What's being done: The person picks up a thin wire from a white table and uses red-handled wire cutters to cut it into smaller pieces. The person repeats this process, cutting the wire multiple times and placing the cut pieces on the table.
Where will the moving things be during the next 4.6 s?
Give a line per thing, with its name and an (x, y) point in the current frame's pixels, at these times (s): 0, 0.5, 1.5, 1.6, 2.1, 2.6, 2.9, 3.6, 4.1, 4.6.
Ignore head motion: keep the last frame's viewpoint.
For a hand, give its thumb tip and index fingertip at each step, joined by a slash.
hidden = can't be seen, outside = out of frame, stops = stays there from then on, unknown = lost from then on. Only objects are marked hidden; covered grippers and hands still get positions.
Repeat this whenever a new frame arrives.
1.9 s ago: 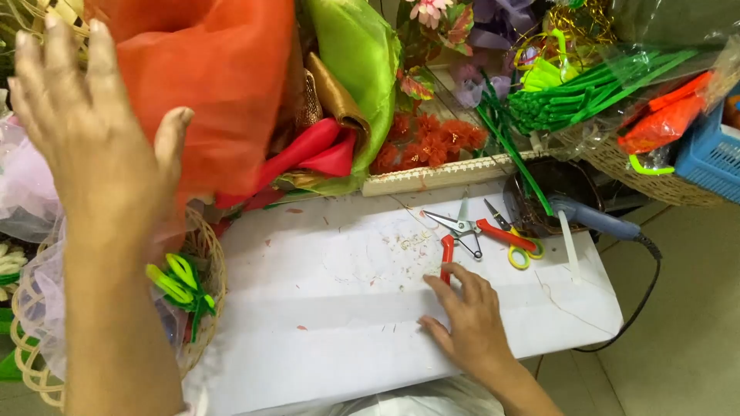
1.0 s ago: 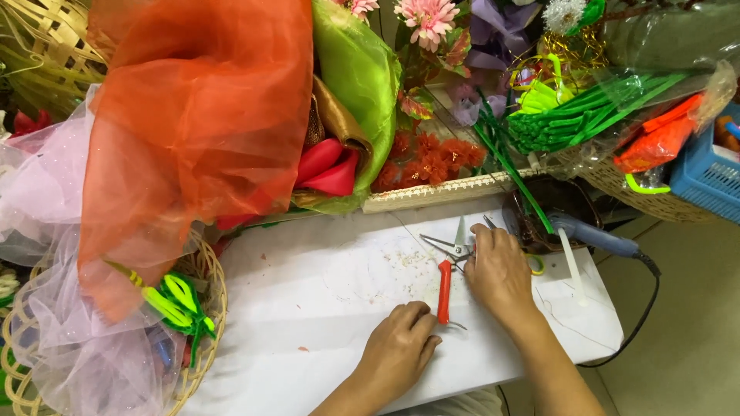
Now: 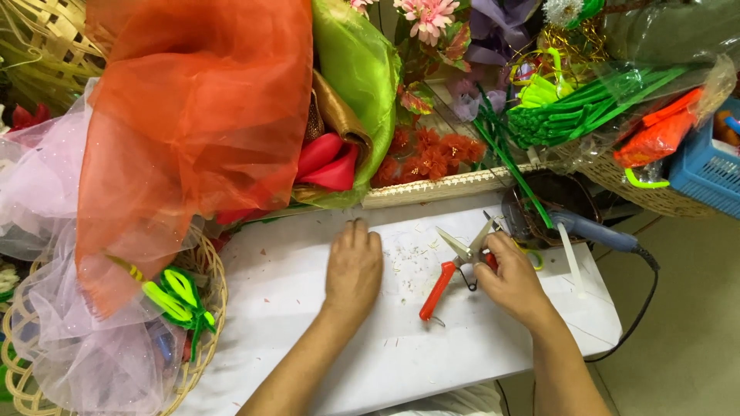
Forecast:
red-handled wire cutters: (471, 257) (481, 284) (474, 272) (473, 272) (450, 248) (444, 242) (451, 238) stops
short thin wire piece: (350, 254) (350, 254) (350, 254) (350, 254) (350, 254) (350, 254) (360, 239) (371, 250) (379, 257) (365, 260)
left hand: (375, 253)/(370, 242) (473, 253)/(466, 213) (445, 240)/(437, 209) (443, 237)/(432, 215) (386, 327)/(376, 285) (415, 405)/(418, 345) (350, 389)/(343, 329) (288, 264)/(265, 232) (296, 282)/(286, 260) (289, 285)/(288, 271)
right hand: (477, 268)/(480, 259) (488, 291)/(472, 279) (477, 282)/(478, 277) (477, 283)/(479, 278) (465, 256)/(472, 257) (449, 246)/(442, 225) (341, 300)/(326, 270) (400, 264)/(395, 265) (395, 266)/(395, 257) (400, 270)/(388, 266)

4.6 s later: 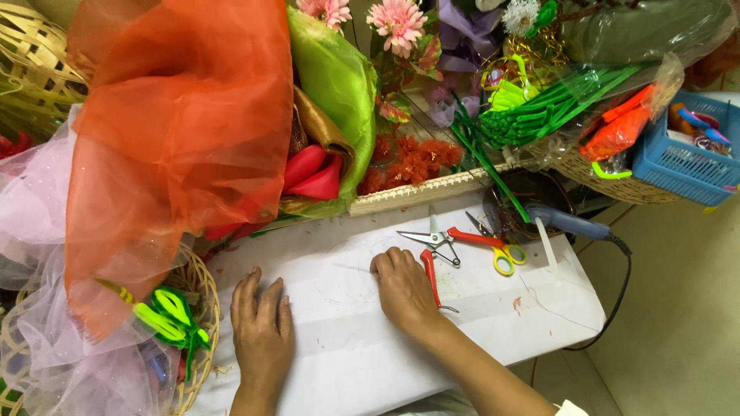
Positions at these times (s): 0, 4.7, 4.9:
left hand: (282, 298)/(280, 284) (336, 336)/(334, 318) (338, 336)/(335, 316)

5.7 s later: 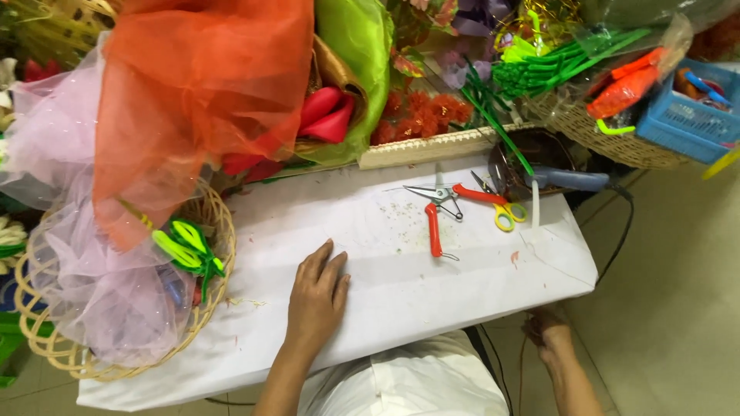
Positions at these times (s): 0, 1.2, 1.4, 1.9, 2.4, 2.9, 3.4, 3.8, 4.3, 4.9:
long thin bent wire: hidden hidden hidden hidden (512, 394) outside (395, 378) (334, 336) (309, 321) (306, 294)
left hand: (346, 276)/(343, 254) (472, 366)/(498, 331) (459, 365)/(476, 321) (446, 357)/(441, 337) (472, 365)/(482, 328) (453, 361)/(444, 367) (381, 374)/(397, 386) (330, 335)/(360, 350) (242, 307)/(286, 316) (243, 266)/(281, 284)
right hand: (536, 314)/(535, 310) (477, 355)/(466, 346) (469, 348)/(469, 353) (456, 342)/(456, 338) outside outside (457, 344)/(479, 336) (439, 336)/(444, 313) (448, 340)/(449, 310) (469, 351)/(461, 342)

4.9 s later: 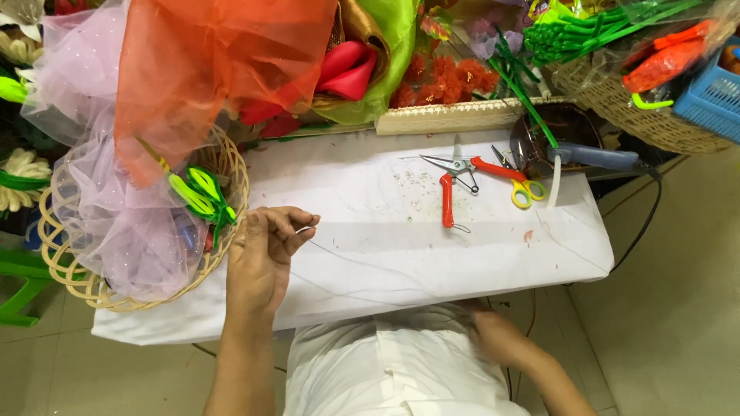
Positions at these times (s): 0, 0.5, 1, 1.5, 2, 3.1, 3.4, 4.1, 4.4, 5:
long thin bent wire: (312, 248) (322, 275) (359, 276) (376, 254) (358, 245) (348, 242) (357, 249) (352, 263) (350, 265) (352, 269)
left hand: (253, 214)/(289, 236) (259, 211)/(301, 241) (333, 231)/(362, 234) (334, 259)/(373, 242) (327, 203)/(339, 216) (321, 187)/(330, 182) (332, 194)/(343, 194) (322, 204)/(327, 201) (322, 209)/(325, 207) (327, 213)/(333, 213)
right hand: (471, 331)/(463, 323) (379, 307)/(385, 292) (374, 276)/(372, 285) (385, 250)/(393, 267) (385, 267)/(376, 273) (375, 271)/(365, 274) (379, 269)/(370, 270) (426, 176)/(430, 161) (445, 164)/(433, 159) (434, 170)/(414, 162)

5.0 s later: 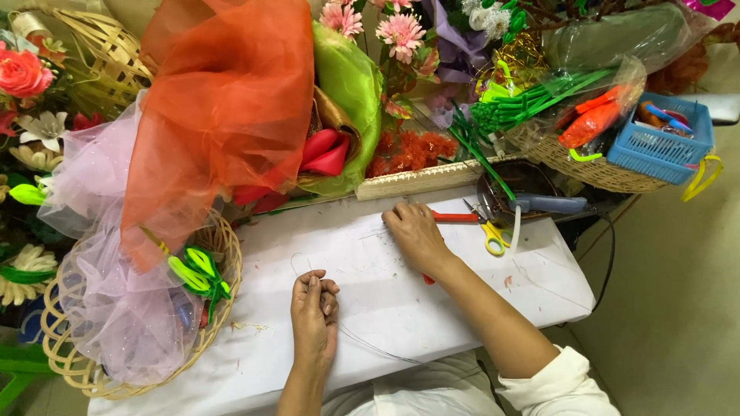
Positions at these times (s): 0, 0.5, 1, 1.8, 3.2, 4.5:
red-handled wire cutters: (430, 220) (419, 225) (416, 226) (401, 260) (411, 315) (392, 316)
left hand: (315, 277)/(321, 277) (315, 278)/(322, 276) (314, 279)/(323, 277) (335, 274)/(343, 273) (424, 319)/(416, 303) (389, 317)/(392, 299)
right hand: (411, 227)/(393, 222) (456, 227)/(444, 221) (461, 230)/(458, 230) (430, 269)/(423, 272) (419, 360)/(407, 342) (408, 334)/(383, 342)

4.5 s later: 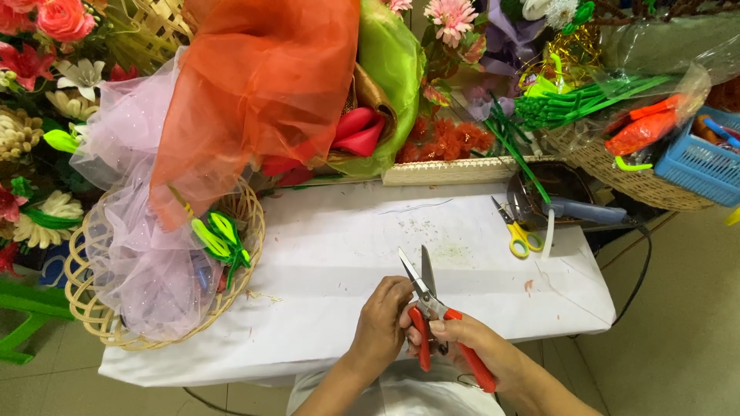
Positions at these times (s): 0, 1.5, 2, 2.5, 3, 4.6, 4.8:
red-handled wire cutters: (428, 304) (432, 310) (430, 316) (426, 319) (429, 235) (446, 241) (446, 241)
long thin bent wire: hidden hidden (411, 301) (385, 310) (387, 300) hidden (405, 375)
left hand: (408, 306)/(414, 288) (411, 311)/(421, 301) (407, 310)/(422, 302) (373, 270)/(383, 271) (364, 249)/(371, 249) (318, 306)/(322, 312) (384, 314)/(393, 319)
right hand: (430, 325)/(402, 330) (419, 338)/(414, 339) (420, 350)/(413, 348) (426, 355)/(412, 338) (413, 266)/(435, 216) (474, 381)/(482, 384) (534, 375)/(531, 376)

